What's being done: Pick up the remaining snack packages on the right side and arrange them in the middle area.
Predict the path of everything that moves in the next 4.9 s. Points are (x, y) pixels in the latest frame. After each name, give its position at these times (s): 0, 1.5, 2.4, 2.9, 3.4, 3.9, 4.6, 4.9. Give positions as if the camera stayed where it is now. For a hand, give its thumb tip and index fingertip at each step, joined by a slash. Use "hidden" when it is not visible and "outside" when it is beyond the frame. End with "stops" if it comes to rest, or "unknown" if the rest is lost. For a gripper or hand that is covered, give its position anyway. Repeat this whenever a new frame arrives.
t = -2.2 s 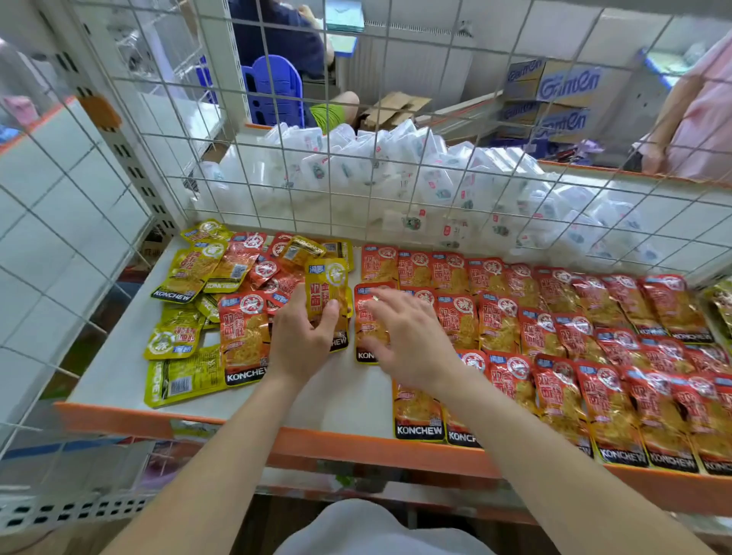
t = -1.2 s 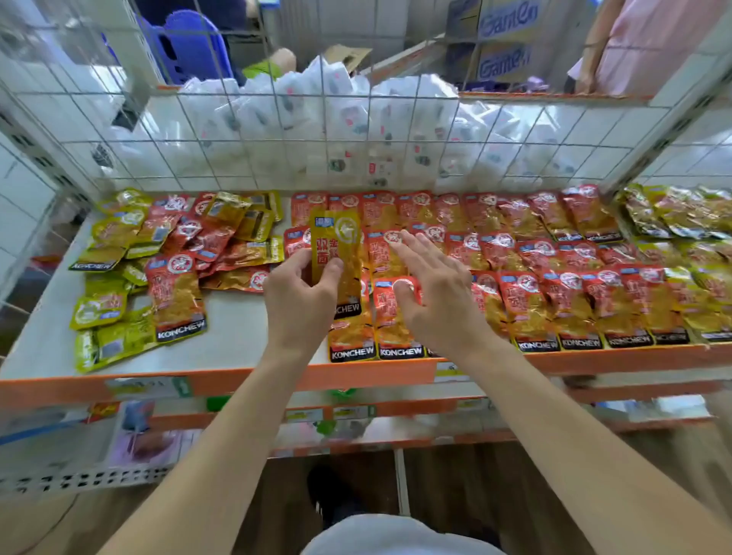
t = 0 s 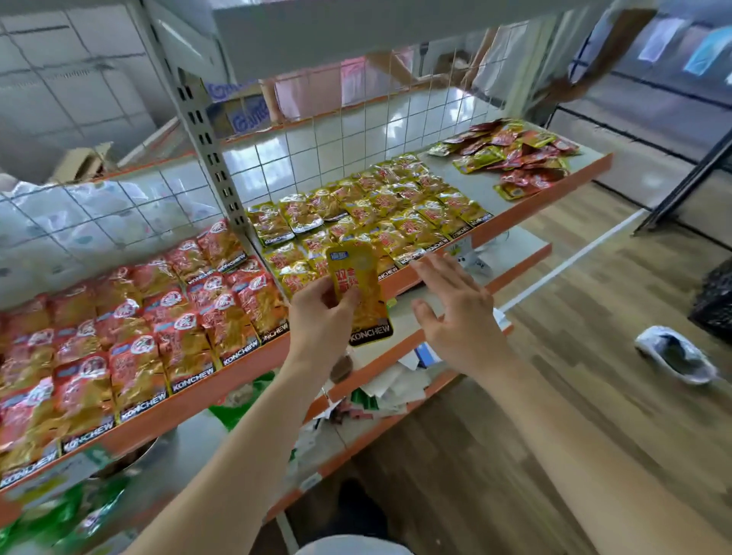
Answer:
yellow snack packet: (359, 292) (484, 195) (442, 158) (439, 161) stops
yellow snack packet: hidden (481, 159) (481, 159) (484, 161) (486, 163) (489, 165) (501, 159) (508, 148)
red snack packet: hidden (535, 139) (535, 139) (535, 139) (535, 139) (533, 140) (545, 131) (557, 109)
left hand: (358, 285)/(362, 284) (480, 199)/(474, 182) (445, 164)/(434, 152) (446, 167)/(429, 157) (449, 163)/(430, 150) (501, 172)/(478, 160) (499, 166)/(494, 160) (505, 131)/(509, 134)
right hand: (412, 299)/(410, 255) (512, 194)/(495, 175) (448, 163)/(437, 145) (456, 165)/(444, 152) (466, 163)/(453, 153) (545, 134)/(535, 124) (560, 132)/(551, 125) (573, 106)/(575, 94)

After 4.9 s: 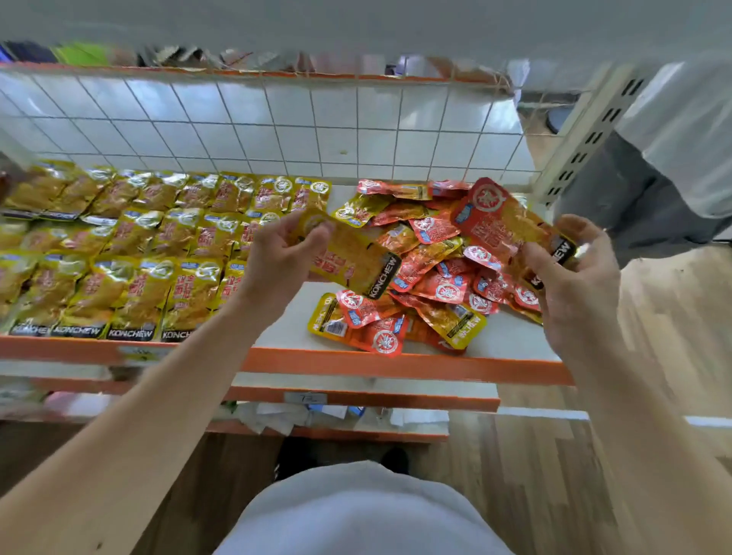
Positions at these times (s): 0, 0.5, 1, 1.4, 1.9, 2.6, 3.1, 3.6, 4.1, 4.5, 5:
yellow snack packet: (349, 254) (262, 301) (209, 309) (255, 273) (301, 252) (298, 236) (298, 236) (298, 236) hidden hidden hidden
red snack packet: (511, 229) (379, 282) (285, 288) (322, 271) (348, 250) (336, 253) (226, 255) outside outside outside outside
left hand: (330, 225)/(333, 234) (264, 291)/(254, 270) (189, 303)/(190, 283) (243, 265)/(238, 257) (287, 237)/(279, 225) (305, 278)/(309, 254) (140, 278)/(143, 239) outside outside outside outside
right hand: (525, 244)/(558, 220) (378, 286)/(376, 277) (273, 296)/(274, 286) (318, 275)/(314, 265) (348, 249)/(347, 244) (337, 252)/(333, 247) (218, 258)/(216, 262) outside outside outside outside

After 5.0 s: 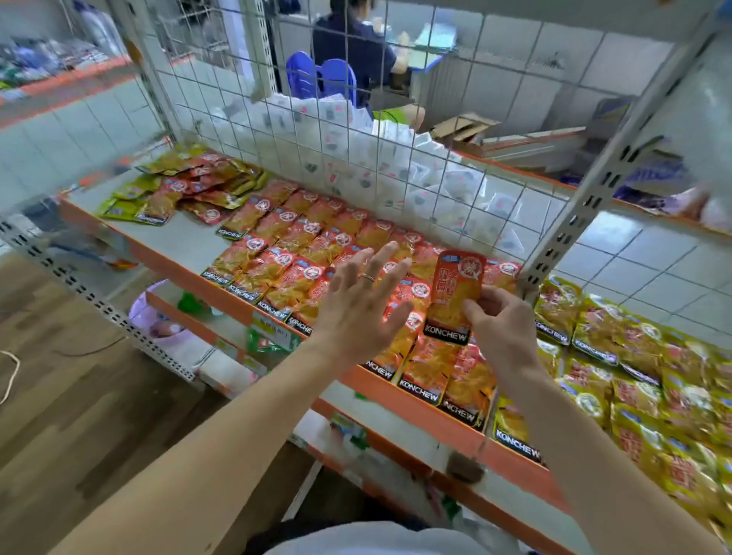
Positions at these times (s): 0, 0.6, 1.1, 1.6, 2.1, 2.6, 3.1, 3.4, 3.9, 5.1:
red snack packet: (454, 296) (460, 280) (464, 276) stops
yellow snack packet: (124, 209) (124, 209) (124, 209) (124, 209) (124, 209) (124, 209) (124, 209) (130, 209) (136, 192) (232, 215)
red snack packet: (162, 199) (162, 199) (162, 199) (162, 199) (162, 199) (162, 199) (162, 199) (162, 199) (171, 175) (287, 238)
left hand: (409, 302)/(403, 265) (442, 281)/(455, 255) (452, 287)/(463, 261) (449, 275)/(460, 252) (324, 244)/(318, 225) (193, 225)/(188, 214) (133, 205)/(131, 192) (138, 223)/(139, 204) (119, 199)/(130, 194) (237, 224)/(238, 218)
right hand: (463, 296)/(463, 287) (467, 276)/(479, 275) (474, 295)/(486, 277) (486, 295)/(488, 273) (355, 241)/(356, 212) (243, 221)/(251, 199) (155, 205)/(170, 199) (145, 196)/(169, 209) (167, 166)/(164, 168) (273, 234)/(283, 231)

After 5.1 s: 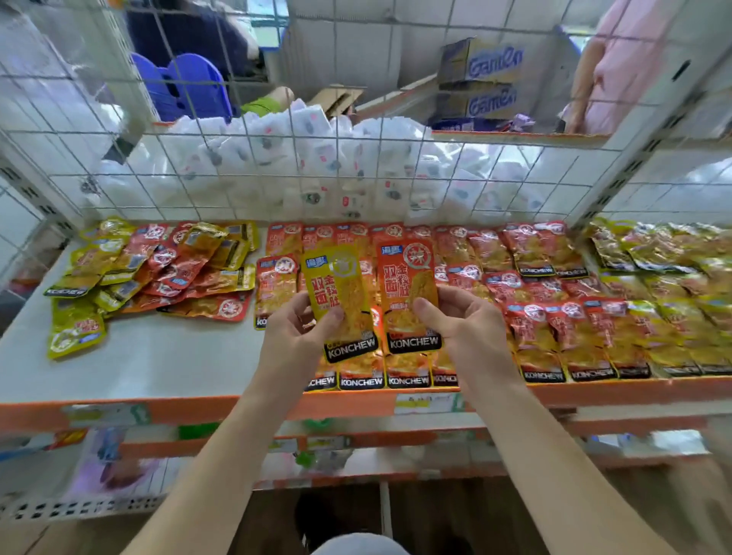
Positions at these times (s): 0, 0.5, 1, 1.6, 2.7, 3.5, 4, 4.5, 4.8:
yellow snack packet: (340, 302) (533, 345) (564, 345) (485, 273) (536, 290) outside outside (717, 291) (701, 270)
red snack packet: (408, 295) (596, 341) (617, 337) (510, 264) (495, 252) stops
left hand: (342, 308)/(344, 301) (530, 351)/(541, 343) (563, 347)/(578, 340) (489, 276)/(484, 286) (541, 287)/(538, 290) outside outside outside/(712, 275) (723, 275)/(696, 257)
right hand: (413, 301)/(416, 291) (620, 345)/(623, 344) (643, 337)/(645, 335) (529, 266)/(525, 263) (569, 292)/(564, 266) outside outside outside outside

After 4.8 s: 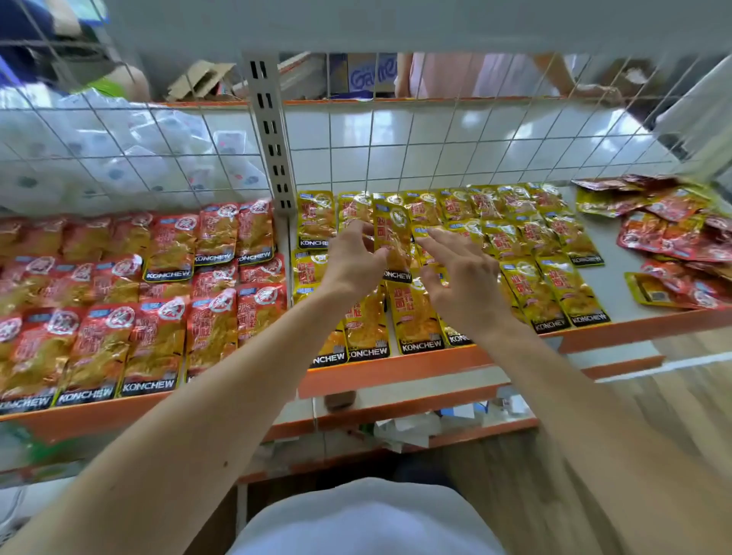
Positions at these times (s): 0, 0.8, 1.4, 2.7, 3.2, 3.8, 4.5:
yellow snack packet: (392, 240) (394, 218) stops
left hand: (387, 244)/(373, 226) (313, 271)/(302, 264) (203, 257)/(186, 241) (276, 247)/(278, 230) (334, 272)/(333, 243) (528, 330)/(506, 285) outside/(729, 366)
right hand: (421, 269)/(417, 239) (385, 252)/(386, 226) (386, 247)/(389, 219) (383, 244)/(375, 214) (385, 283)/(400, 235) (566, 347)/(575, 294) outside

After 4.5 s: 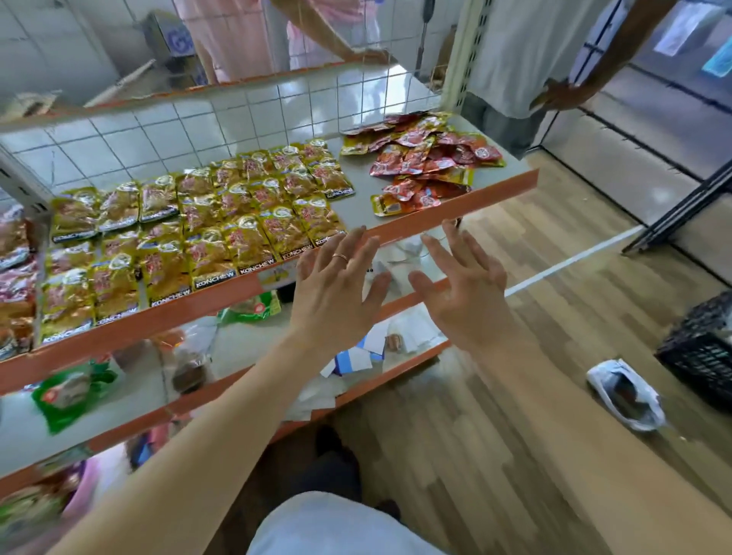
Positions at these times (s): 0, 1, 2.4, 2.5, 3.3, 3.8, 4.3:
red snack packet: hidden (418, 194) (373, 194) (350, 212) (147, 344) outside outside
red snack packet: hidden (451, 168) (412, 168) (397, 173) (213, 278) (70, 368) outside
left hand: (384, 272)/(373, 239) (412, 182)/(397, 172) (398, 200)/(375, 206) (372, 220)/(361, 221) (134, 331)/(125, 329) outside outside
right hand: (410, 269)/(421, 231) (448, 187)/(456, 162) (411, 166)/(405, 165) (396, 175)/(390, 171) (206, 277)/(199, 273) (57, 362)/(50, 354) outside

